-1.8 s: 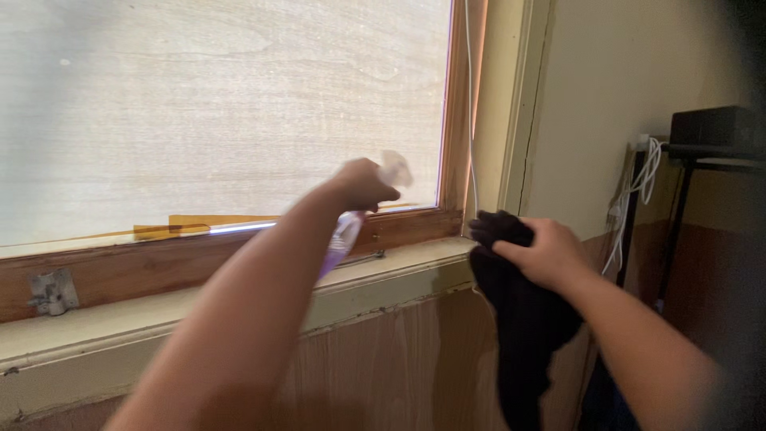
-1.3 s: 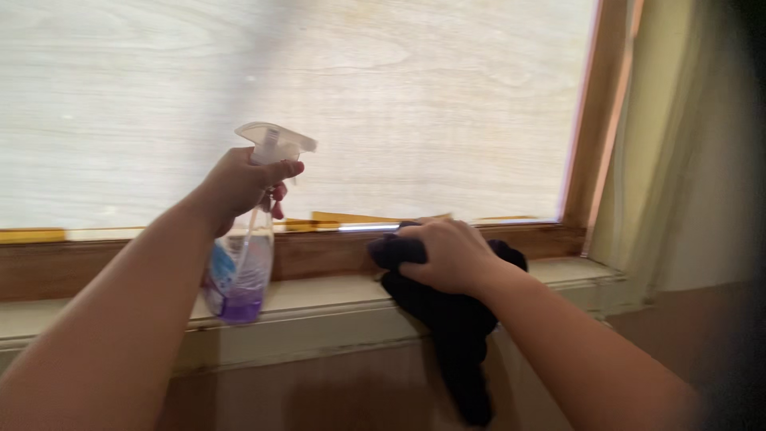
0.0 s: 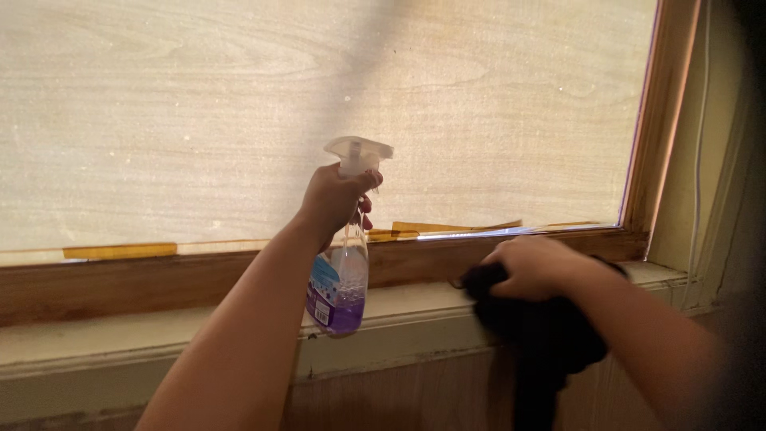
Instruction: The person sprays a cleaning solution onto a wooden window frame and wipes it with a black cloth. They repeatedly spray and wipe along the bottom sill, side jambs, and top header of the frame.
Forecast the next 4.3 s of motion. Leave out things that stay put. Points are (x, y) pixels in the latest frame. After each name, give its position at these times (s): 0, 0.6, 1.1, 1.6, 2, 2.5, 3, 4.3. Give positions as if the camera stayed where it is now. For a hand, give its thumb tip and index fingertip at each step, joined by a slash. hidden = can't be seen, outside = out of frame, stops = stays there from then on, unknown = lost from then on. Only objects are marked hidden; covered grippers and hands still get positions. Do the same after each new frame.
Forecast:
clear spray bottle with purple cleaner: (345, 254) (328, 250) (336, 253) (379, 251) (387, 255) (411, 235) (496, 237) (522, 226)
black cloth: (541, 323) (555, 350) (544, 342) (589, 301) (605, 290) (652, 277) (650, 284) (626, 281)
left hand: (378, 174)/(375, 187) (363, 177)/(365, 184) (373, 177)/(373, 184) (421, 181)/(415, 189) (423, 181)/(409, 199) (443, 177)/(428, 190) (542, 191)/(526, 198) (562, 172)/(547, 181)
right hand: (495, 291)/(483, 274) (520, 303)/(507, 276) (507, 291)/(500, 275) (537, 267)/(524, 247) (562, 268)/(545, 251) (618, 256)/(595, 238) (615, 264)/(593, 246) (582, 258)/(569, 241)

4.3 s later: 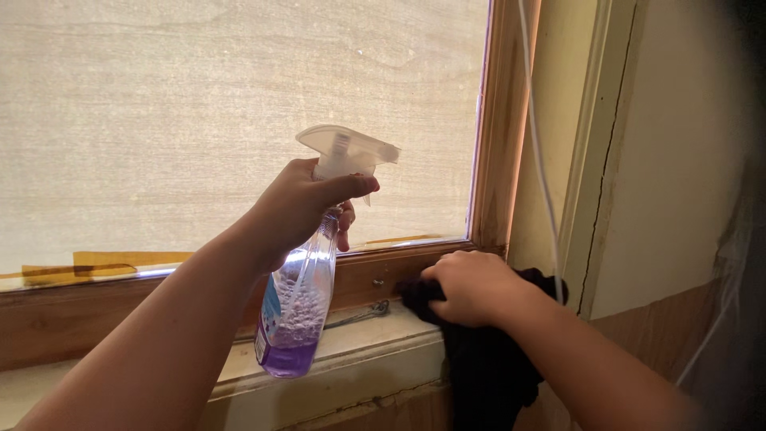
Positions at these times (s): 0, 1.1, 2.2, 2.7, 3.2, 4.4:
clear spray bottle with purple cleaner: (308, 273) (276, 266) (278, 278) (296, 275) (368, 262) (533, 76)
black cloth: (488, 345) (525, 347) (539, 320) (551, 329) (538, 296) (588, 172)
left hand: (372, 183)/(361, 197) (340, 175)/(334, 186) (355, 192)/(341, 209) (369, 192)/(354, 208) (442, 175)/(425, 190) outside
right hand: (434, 309)/(424, 281) (492, 298)/(480, 275) (485, 280)/(490, 277) (506, 266)/(510, 264) (548, 240)/(561, 212) (584, 111)/(593, 78)

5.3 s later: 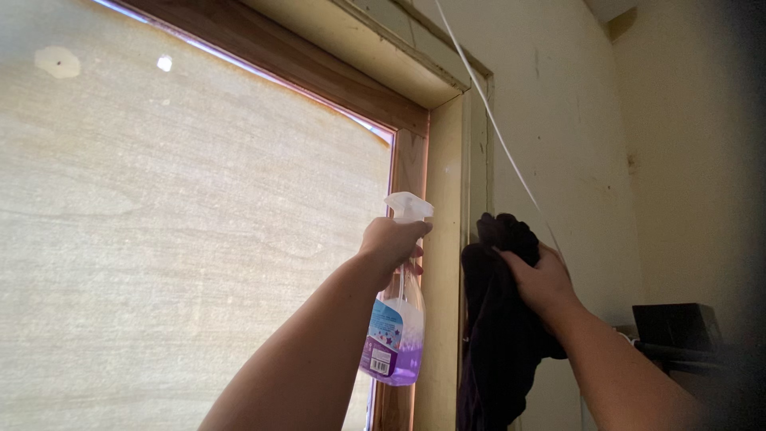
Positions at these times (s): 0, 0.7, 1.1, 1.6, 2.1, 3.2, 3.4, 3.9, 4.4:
clear spray bottle with purple cleaner: (400, 305) (318, 385) (335, 349) (358, 348) (352, 352) (285, 428) outside outside outside
black cloth: (500, 326) (521, 356) (471, 302) (482, 250) (481, 250) (465, 382) outside (415, 423) outside
left hand: (427, 229)/(417, 242) (348, 296)/(355, 317) (360, 343)/(353, 361) (378, 351)/(380, 360) (375, 357)/(377, 369) (322, 324)/(333, 340) (314, 320)/(328, 337) (312, 327)/(324, 346) (306, 328)/(320, 346)
right hand: (497, 250)/(500, 245) (475, 311)/(457, 289) (439, 225)/(441, 224) (461, 199)/(461, 186) (452, 196)/(448, 187) (424, 315)/(427, 311) (434, 394)/(421, 380) (424, 372)/(412, 358) outside/(419, 428)

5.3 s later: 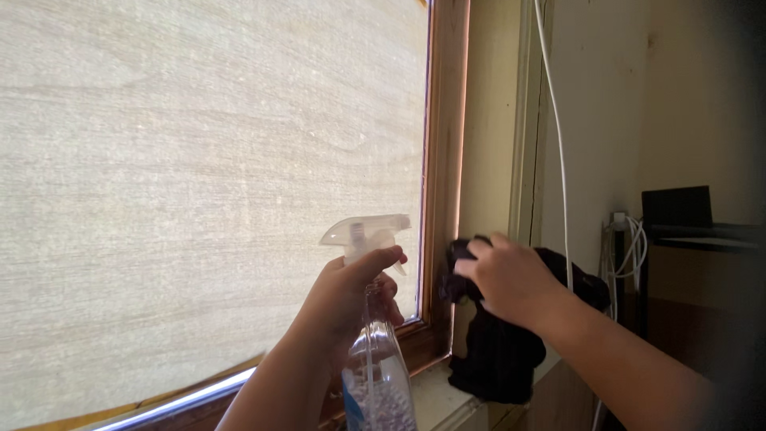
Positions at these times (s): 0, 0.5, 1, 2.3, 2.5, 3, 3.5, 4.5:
clear spray bottle with purple cleaner: (375, 353) (378, 343) (377, 338) outside outside hidden hidden hidden
black cloth: (500, 333) (504, 326) (494, 321) (484, 314) (369, 350) hidden hidden hidden
left hand: (395, 251)/(402, 264) (394, 249)/(400, 257) (388, 247)/(393, 254) (219, 252)/(230, 261) outside unknown
right hand: (482, 277)/(463, 273) (487, 269)/(469, 274) (472, 269)/(465, 272) (461, 276)/(457, 238) (370, 296)/(362, 244) unknown

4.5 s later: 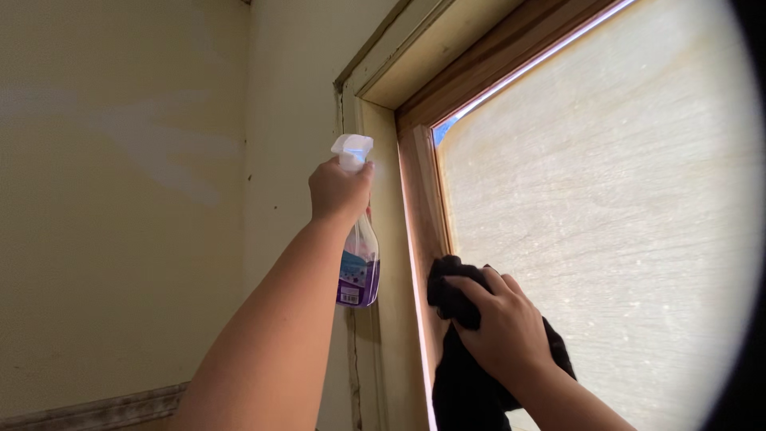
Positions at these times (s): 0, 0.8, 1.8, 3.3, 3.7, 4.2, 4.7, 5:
clear spray bottle with purple cleaner: (358, 239) (355, 283) outside (304, 310) (331, 282) (341, 279) (346, 281) (341, 284)
black cloth: (469, 359) (468, 362) (477, 390) (402, 232) (406, 272) (406, 200) (416, 193) (401, 243)
left hand: (370, 166)/(365, 178) (378, 209)/(364, 218) (360, 343)/(348, 350) (312, 238)/(321, 246) (317, 214)/(331, 213) (325, 217)/(347, 214) stops
right hand: (458, 326)/(449, 279) (459, 312)/(457, 274) (466, 319)/(468, 286) (383, 183)/(394, 155) (383, 220)/(386, 195) (377, 141)/(380, 118) (378, 142)/(379, 121) (374, 193)/(379, 180)

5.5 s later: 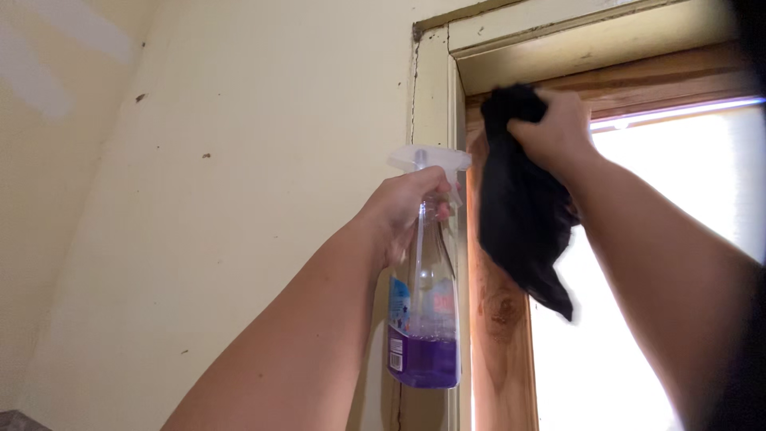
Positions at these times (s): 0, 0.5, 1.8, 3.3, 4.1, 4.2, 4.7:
clear spray bottle with purple cleaner: (424, 281) (437, 285) (419, 283) (420, 277) (413, 282) (411, 295) (404, 321)
black cloth: (523, 201) (496, 218) (482, 265) outside (480, 298) (479, 307) (486, 372)
left hand: (447, 182)/(455, 192) (456, 186)/(458, 197) (444, 187)/(452, 198) (446, 193)/(440, 205) (438, 203)/(436, 214) (438, 209)/(440, 218) (434, 233)/(431, 246)
right hand: (512, 128)/(519, 109) (475, 148)/(482, 124) (464, 190)/(479, 149) (477, 383)/(466, 341) (464, 224)/(466, 187) (462, 242)/(470, 205) (462, 311)/(465, 263)

